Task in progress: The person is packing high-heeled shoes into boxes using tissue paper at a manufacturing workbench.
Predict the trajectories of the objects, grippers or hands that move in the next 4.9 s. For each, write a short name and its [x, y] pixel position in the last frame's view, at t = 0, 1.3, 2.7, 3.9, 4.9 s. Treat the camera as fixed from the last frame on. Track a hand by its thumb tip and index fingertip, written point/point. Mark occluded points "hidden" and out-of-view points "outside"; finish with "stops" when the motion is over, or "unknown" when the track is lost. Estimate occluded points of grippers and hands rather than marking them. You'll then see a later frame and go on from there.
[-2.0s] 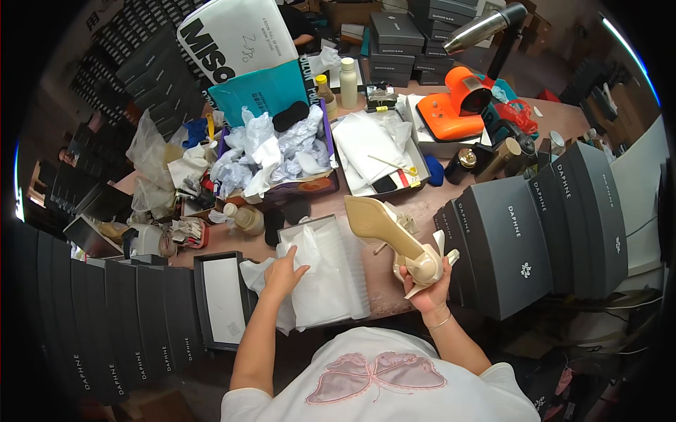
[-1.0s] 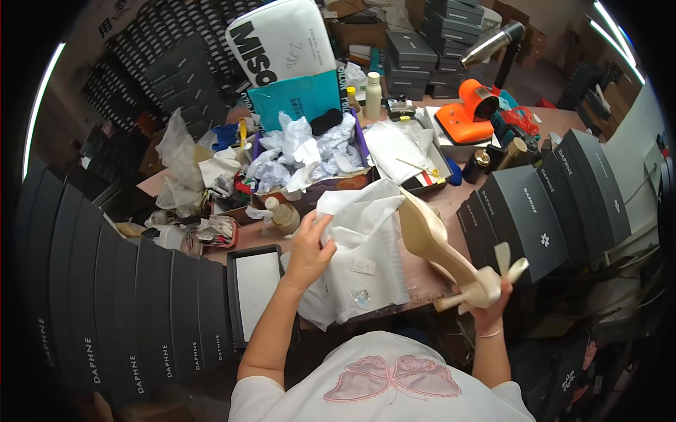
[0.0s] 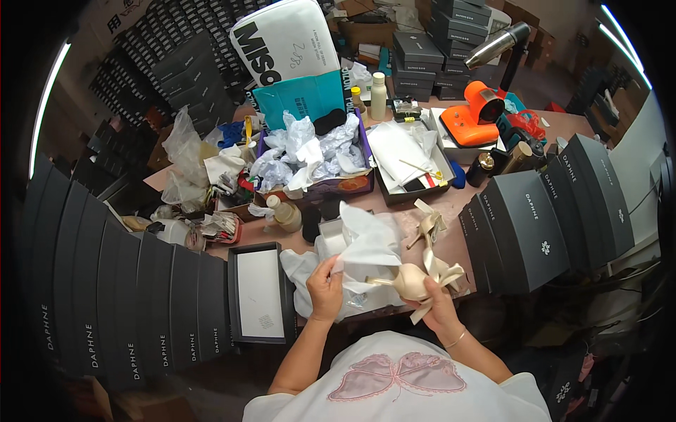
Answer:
beige high-heeled shoe with bow: [407, 279] [365, 278] [395, 260] [340, 264] hidden
beige high-heeled shoe with bow: [429, 234] [429, 234] [429, 234] [448, 227] [347, 305]
white tissue shoe bag: [369, 246] [368, 275] [397, 257] [340, 264] hidden
left hand: [344, 270]/[342, 259] [341, 292]/[345, 284] [392, 314]/[374, 280] [373, 282]/[364, 280] [363, 308]/[373, 308]
right hand: [427, 279]/[414, 273] [380, 270]/[381, 261] [400, 254]/[396, 246] [439, 276]/[446, 262] [358, 291]/[357, 285]

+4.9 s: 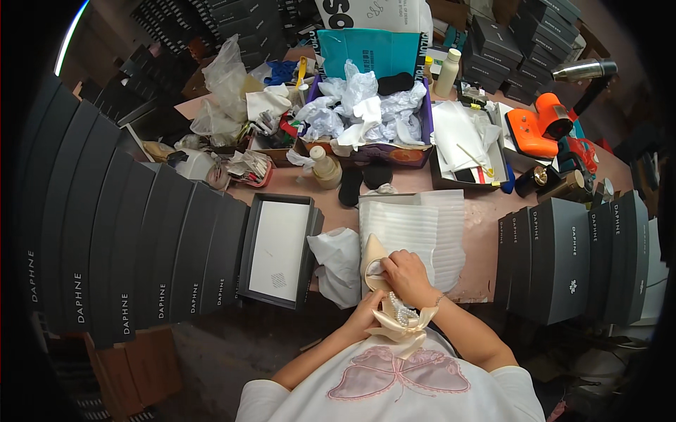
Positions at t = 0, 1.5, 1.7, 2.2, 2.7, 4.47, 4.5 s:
beige high-heeled shoe with bow: [386, 295] [355, 248] [357, 263] [353, 272] [365, 251] [345, 245] [345, 245]
translucent plastic toe insert: [376, 271] [413, 256] [413, 256] [413, 256] [413, 256] [363, 243] [360, 245]
white foam toe insert: hidden [395, 211] [395, 211] [395, 211] hidden [350, 226] [348, 227]
left hand: [385, 291]/[395, 293] [337, 236]/[368, 240] [344, 239]/[366, 242] [333, 211]/[348, 221] [329, 230]/[354, 236] [352, 235]/[362, 233] [352, 235]/[362, 233]
right hand: [386, 272]/[387, 265] [350, 259]/[354, 250] [338, 235]/[349, 242] [321, 238]/[327, 224] [364, 261]/[353, 265] [372, 244]/[369, 231] [368, 249]/[363, 236]

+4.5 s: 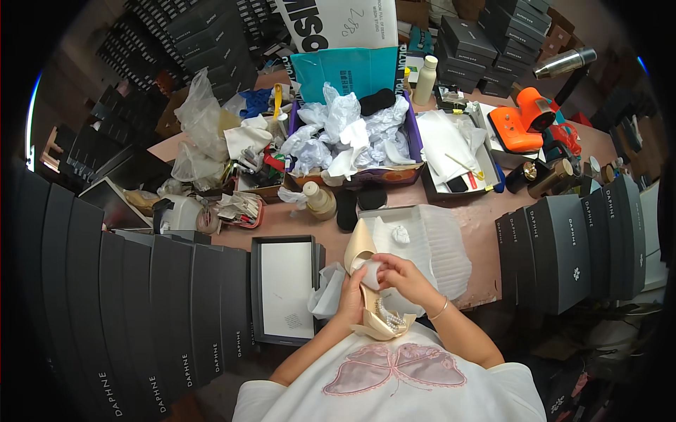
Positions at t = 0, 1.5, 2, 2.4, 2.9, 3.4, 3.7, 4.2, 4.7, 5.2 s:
beige high-heeled shoe with bow: [370, 291] [375, 286] [365, 266] [406, 280] [450, 292] [422, 306] [406, 320] [438, 299] [448, 317] [461, 308]
white tissue shoe bag: [327, 291] [327, 291] [327, 291] [327, 291] [347, 280] [352, 286] [360, 277] [432, 273] [423, 297] [445, 291]
left hand: [361, 265]/[370, 260] [361, 262]/[380, 264] [354, 256]/[356, 248] [315, 270]/[307, 273] [319, 275]/[322, 269] [327, 310]/[330, 306] [342, 301]/[342, 293] [408, 333]/[424, 326] [362, 330]/[329, 288] [438, 345]/[433, 318]
right hand: [380, 278]/[373, 265] [375, 273]/[381, 244] [390, 330]/[386, 285] [449, 295]/[428, 280] [520, 278]/[481, 281] [473, 293]/[439, 293] [467, 309]/[436, 307] [442, 319]/[438, 298] [466, 346]/[453, 319] [462, 338]/[458, 311]

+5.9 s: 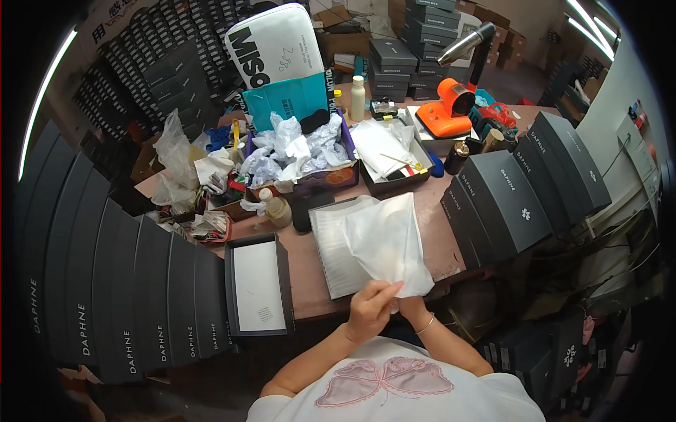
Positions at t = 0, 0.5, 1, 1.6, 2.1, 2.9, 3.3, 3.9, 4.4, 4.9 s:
beige high-heeled shoe with bow: [392, 253] [345, 242] [347, 232] [351, 233] [348, 233] [351, 241] hidden hidden hidden hidden
white tissue shoe bag: [388, 245] [345, 246] [351, 236] [356, 240] [354, 241] [353, 248] hidden hidden hidden hidden
gray shoebox base: [348, 248] [348, 248] [348, 248] [348, 248] [348, 248] [348, 248] [348, 248] [353, 264] [488, 205] [514, 195]
gray DAPHNE shoebox lid: [259, 286] [259, 286] [259, 286] [259, 286] [259, 286] [256, 284] [369, 182] [352, 258] [492, 195] [534, 182]
white ribbed foam sheet: [343, 245] [343, 245] [343, 245] [343, 245] [343, 245] [364, 229] hidden hidden hidden hidden
left hand: [395, 295]/[402, 284] [341, 279]/[331, 267] [326, 231]/[318, 222] [366, 247]/[353, 233] [356, 274]/[355, 276] [285, 299]/[274, 304] [350, 215]/[359, 212] [334, 272]/[325, 285] [430, 262]/[430, 215] [299, 290]/[296, 281]
right hand: [390, 281]/[389, 272] [357, 308]/[345, 287] [357, 262]/[360, 243] [378, 261]/[375, 246] [355, 234]/[348, 207] [375, 276]/[373, 258] [361, 301]/[354, 288] [370, 261]/[377, 250] [530, 202]/[528, 191] [295, 298]/[297, 277]

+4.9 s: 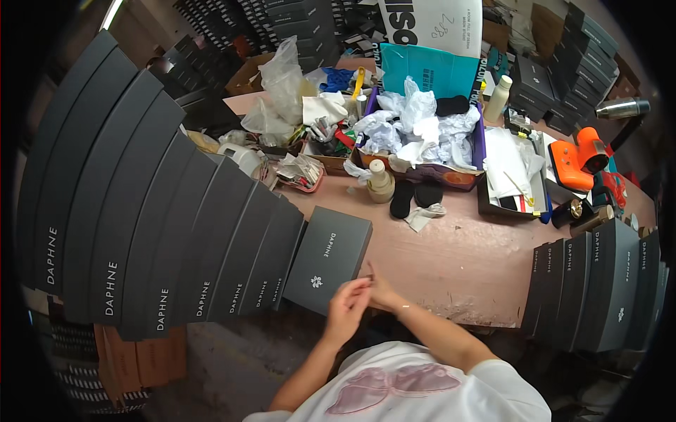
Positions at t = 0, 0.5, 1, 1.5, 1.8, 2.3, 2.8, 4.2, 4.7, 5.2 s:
gray shoebox base: [331, 267] [322, 269] [449, 279] [456, 277] stops
gray DAPHNE shoebox lid: [327, 260] [321, 263] [456, 276] [388, 273] [384, 269] [377, 269] stops
white ribbed foam sheet: hidden hidden hidden [467, 271] [456, 272] [500, 276] [491, 278] stops
high-heeled shoe in white tissue bag: hidden hidden hidden hidden hidden [458, 263] [447, 261] [427, 257] [452, 268] [461, 267]
white paper product tags: hidden hidden hidden [459, 288] [459, 288] [459, 288] [438, 280] [414, 288] [411, 292] [409, 296]
left hand: [367, 293]/[367, 281] [309, 277]/[284, 266] [409, 278]/[409, 283] [310, 257]/[327, 262] [400, 293]/[406, 275] [438, 272]/[438, 270] [437, 303]/[445, 292] [420, 279]/[422, 275] [425, 276]/[429, 271] [425, 296]/[424, 291]
right hand: [355, 287]/[365, 263] [334, 296]/[343, 290] [477, 289]/[461, 298] [412, 315]/[423, 292] [461, 309]/[465, 302] [499, 307]/[494, 309] [459, 263]/[461, 248] [448, 247]/[447, 246] [422, 280]/[429, 258] [473, 264]/[477, 249]

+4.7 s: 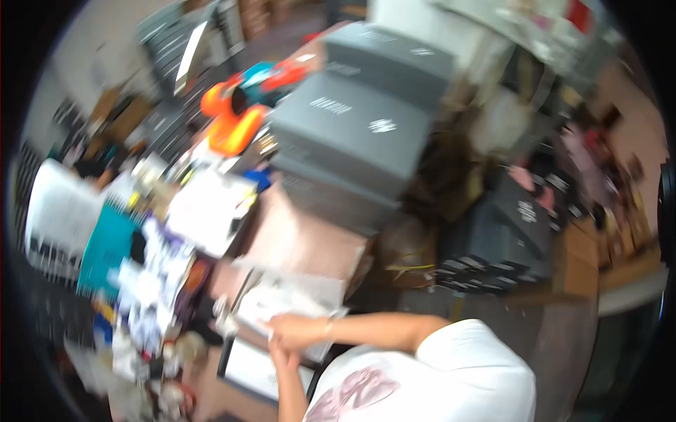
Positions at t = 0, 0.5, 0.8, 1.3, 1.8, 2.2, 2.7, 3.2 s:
gray shoebox base: [287, 314] [287, 314] [287, 314] [287, 314] [287, 314] [288, 312] [286, 323] [264, 357]
white ribbed foam sheet: [306, 287] [306, 287] [306, 287] [294, 287] [295, 278] [290, 273] [277, 285] [261, 324]
high-heeled shoe in white tissue bag: [280, 307] [277, 305] [318, 247] stops
beige high-heeled shoe with bow: hidden hidden hidden hidden [288, 324] [295, 320] [296, 327] [274, 341]
white tissue shoe bag: hidden hidden hidden hidden [288, 324] [297, 322] [298, 328] [279, 343]
white paper product tags: [297, 344] [304, 345] [309, 337] [340, 351] [311, 318] [294, 295] stops
small blue and white sachet: [286, 290] [286, 290] [286, 290] [286, 290] [286, 290] [269, 280] [264, 291] [251, 317]
left hand: [281, 332]/[281, 323] [301, 339]/[297, 336] [301, 335]/[298, 332] [332, 356]/[330, 349] [287, 307]/[270, 305] [291, 335]/[274, 334] [280, 343]/[286, 328] [304, 383]/[267, 389]
right hand: [281, 340]/[264, 325] [279, 290]/[267, 280] [313, 237]/[303, 227] [305, 336]/[301, 333] [314, 341]/[305, 336] [322, 297]/[323, 287] [319, 300]/[315, 291] [295, 353]/[286, 338]

